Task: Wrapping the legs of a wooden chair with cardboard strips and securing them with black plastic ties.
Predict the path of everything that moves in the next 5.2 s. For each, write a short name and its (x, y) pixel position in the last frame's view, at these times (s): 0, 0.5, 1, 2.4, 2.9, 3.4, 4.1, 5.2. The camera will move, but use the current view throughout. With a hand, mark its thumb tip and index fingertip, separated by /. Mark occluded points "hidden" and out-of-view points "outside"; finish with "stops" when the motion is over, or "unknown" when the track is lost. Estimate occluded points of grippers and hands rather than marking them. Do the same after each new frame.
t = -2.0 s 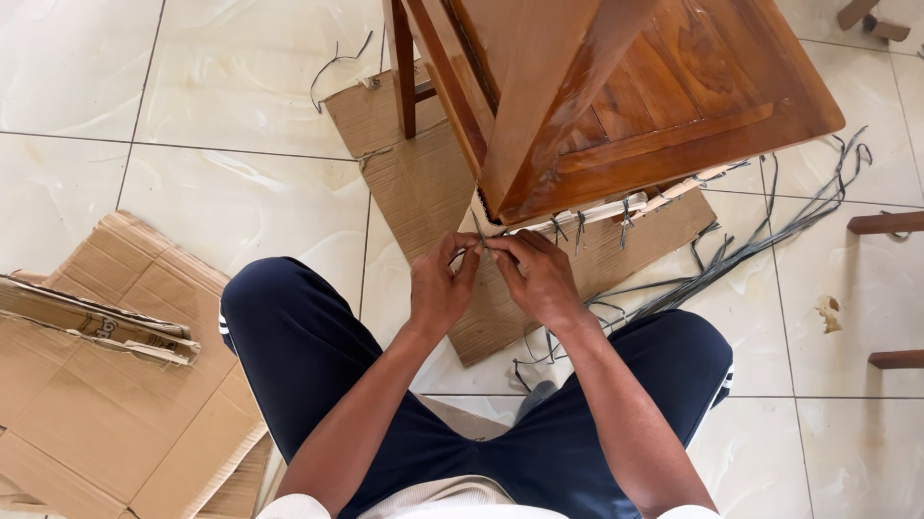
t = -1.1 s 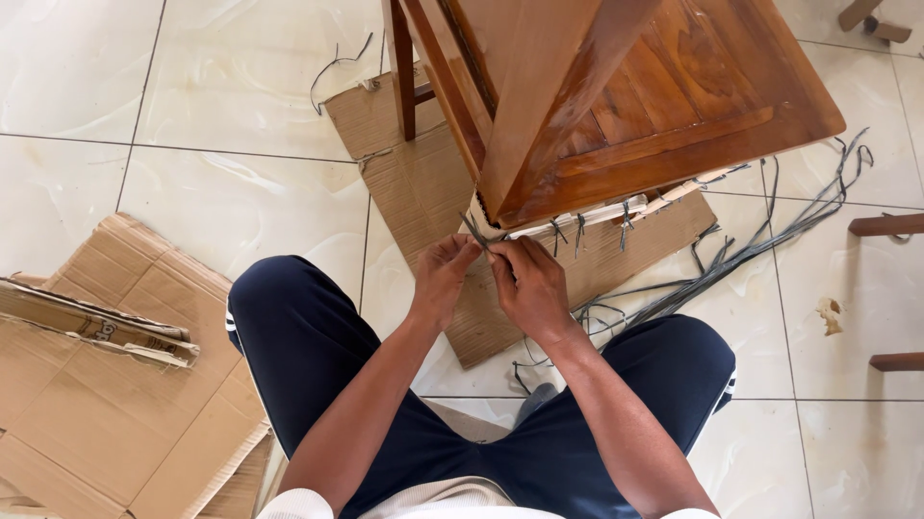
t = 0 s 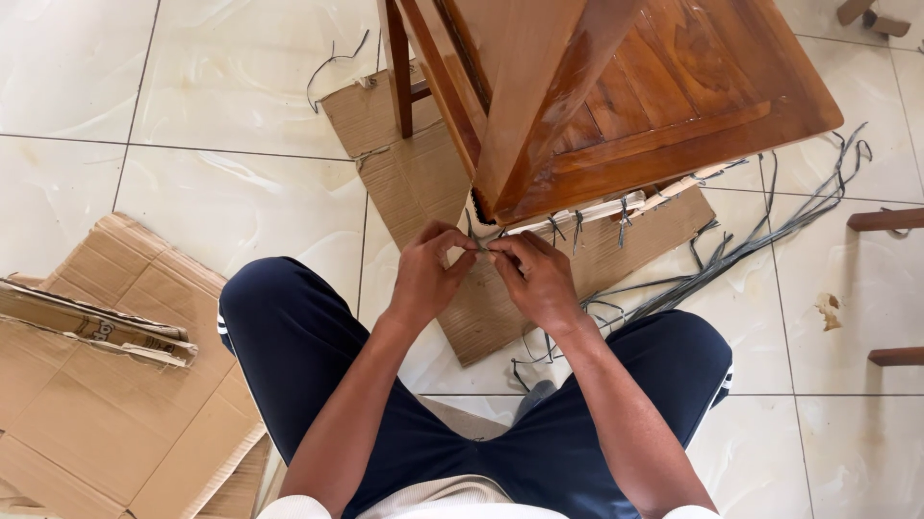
left hand: (473, 255)/(470, 245) (458, 248)/(446, 251) (461, 230)/(458, 234) (474, 251)/(471, 248) (479, 250)/(474, 249) (474, 259)/(486, 239) (476, 251)/(477, 241) (476, 249)/(474, 239)
right hand: (493, 255)/(494, 245) (510, 239)/(511, 232) (514, 242)/(511, 219) (498, 258)/(489, 244) (483, 252)/(483, 242) (493, 254)/(492, 245) (493, 252)/(498, 240) (490, 258)/(490, 246)

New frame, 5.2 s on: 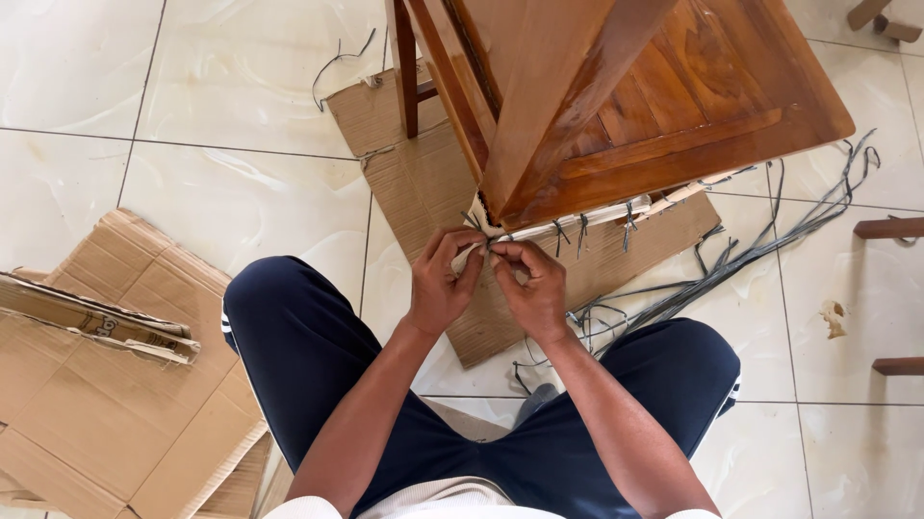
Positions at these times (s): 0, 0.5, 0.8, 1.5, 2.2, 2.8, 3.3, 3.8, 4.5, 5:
black plastic tie: hidden hidden hidden hidden hidden hidden (553, 284) (553, 284) (559, 298) (562, 254)
left hand: (481, 249)/(480, 239) (488, 252)/(484, 243) (488, 247)/(481, 245) (478, 235)/(475, 237) (475, 233)/(470, 234) (471, 226)/(469, 229) (446, 234)/(461, 236) (494, 285)/(491, 286) (514, 306)/(511, 306) (484, 259)/(462, 246)
right hand: (495, 258)/(495, 246) (494, 260)/(490, 252) (494, 259)/(490, 250) (505, 257)/(507, 251) (505, 265)/(510, 263) (500, 272)/(506, 271) (493, 291)/(496, 289) (551, 288)/(554, 286) (552, 317)/(554, 316) (554, 260)/(564, 249)

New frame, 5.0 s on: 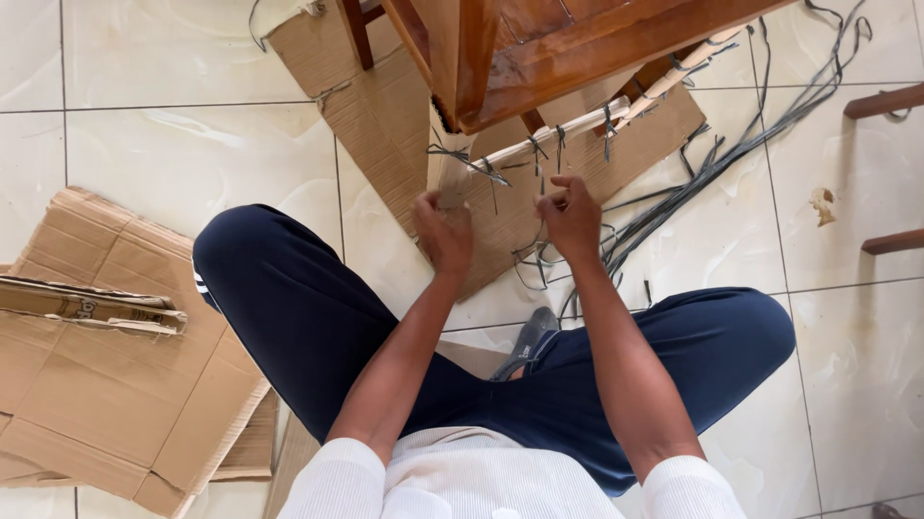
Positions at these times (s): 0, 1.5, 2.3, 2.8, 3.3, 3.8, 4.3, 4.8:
black plastic tie: (541, 185) (426, 137) (417, 194) (439, 202) (438, 174) (434, 156) (410, 151) (417, 153)
left hand: (467, 205)/(442, 195) (436, 137)/(446, 113) (436, 184)/(438, 183) (432, 189)/(433, 183) (441, 204)/(414, 187) (464, 215)/(444, 189) (457, 202)/(432, 166) (433, 172)/(425, 168)
right hand: (538, 198)/(549, 185) (492, 155)/(485, 155) (486, 221)/(492, 225) (426, 225)/(430, 215) (386, 186)/(392, 186) (376, 169)/(387, 149) (431, 223)/(424, 209) (498, 133)/(491, 126)

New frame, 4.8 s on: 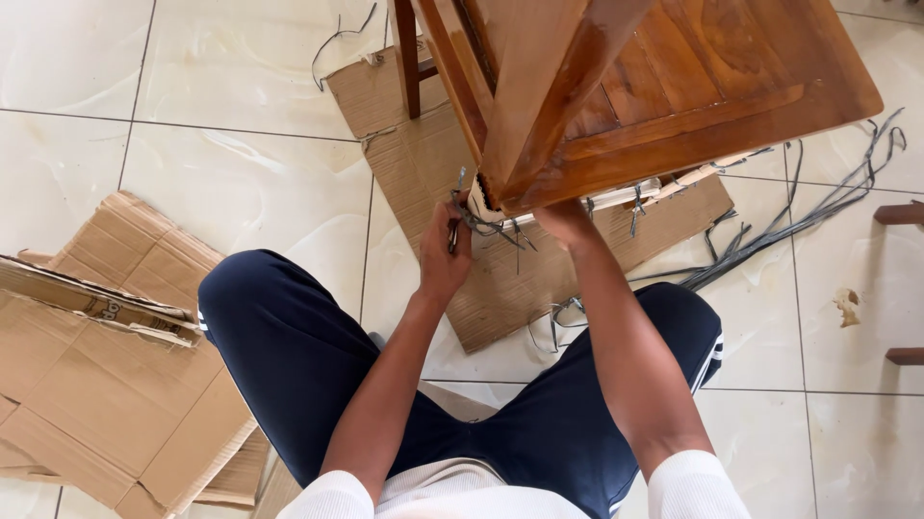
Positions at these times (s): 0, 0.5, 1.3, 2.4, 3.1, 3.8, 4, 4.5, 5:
black plastic tie: (463, 216) (464, 214) (477, 214) (484, 207) (486, 216) (483, 226) (486, 231) (484, 222) (476, 224)
left hand: (465, 221)/(459, 218) (470, 222)/(466, 213) (460, 207)/(460, 205) (448, 196)/(458, 200) (452, 223)/(460, 219) (478, 234)/(478, 238) (484, 238)/(483, 238) (484, 243)/(486, 240) (469, 237)/(466, 231)
right hand: (529, 188)/(523, 179) (476, 164)/(459, 171) (538, 188)/(540, 179) (537, 208)/(523, 214) (516, 239)/(508, 238) (483, 250)/(486, 250) (490, 261)/(488, 255) (480, 225)/(487, 225) (477, 226)/(484, 228)

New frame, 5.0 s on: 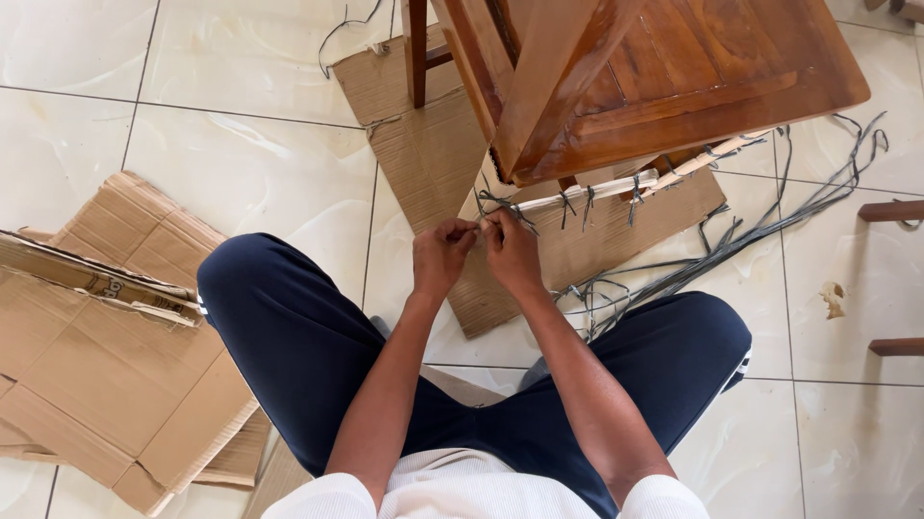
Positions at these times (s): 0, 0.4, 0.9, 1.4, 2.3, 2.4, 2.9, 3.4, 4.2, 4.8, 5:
left hand: (473, 230)/(471, 225) (481, 233)/(480, 226) (487, 235)/(484, 233) (480, 230)/(481, 227) (477, 219)/(482, 221) (477, 219)/(482, 220) (474, 220)/(479, 220) (475, 222)/(472, 213) (468, 209)/(469, 213) (478, 220)/(478, 221) (469, 217)/(470, 217)
right hand: (482, 220)/(489, 222) (483, 223)/(488, 227) (481, 231)/(485, 238) (495, 235)/(493, 217) (492, 232)/(490, 222) (493, 230)/(492, 224) (489, 227)/(487, 219) (491, 229)/(488, 221) (507, 223)/(509, 219) (506, 220)/(510, 220) (499, 226)/(500, 229)

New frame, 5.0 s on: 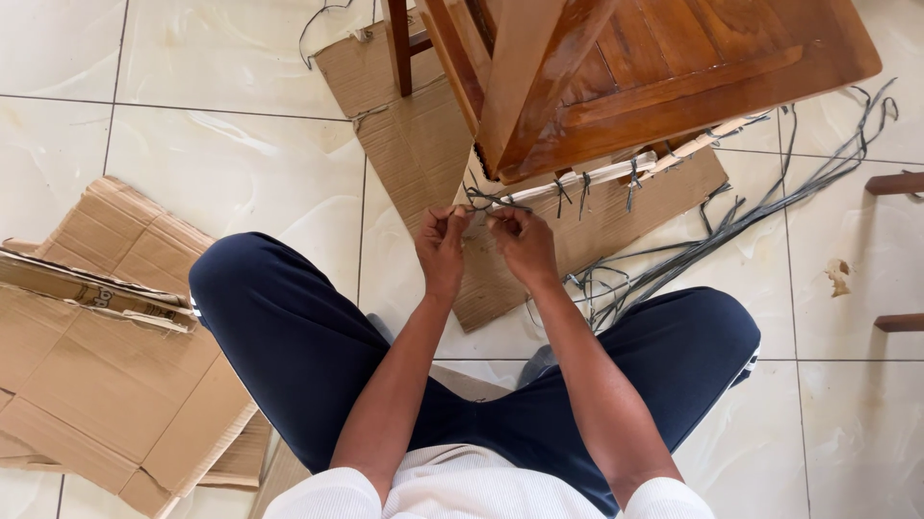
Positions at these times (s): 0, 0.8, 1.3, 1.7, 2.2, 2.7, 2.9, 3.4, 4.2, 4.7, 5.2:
left hand: (457, 212)/(459, 212) (478, 223)/(472, 223) (466, 212)/(464, 210) (469, 209)/(465, 210) (469, 211)/(465, 209) (460, 204)/(463, 211) (463, 203)/(465, 214) (471, 213)/(468, 204) stops
right hand: (488, 220)/(490, 223) (484, 222)/(480, 209) (479, 221)/(478, 208) (482, 219)/(480, 212) (480, 214)/(481, 207) (477, 216)/(476, 204) (478, 214)/(476, 203) (480, 214)/(479, 208) (479, 214)/(479, 208) (480, 217)/(483, 218) (488, 223)/(489, 221)

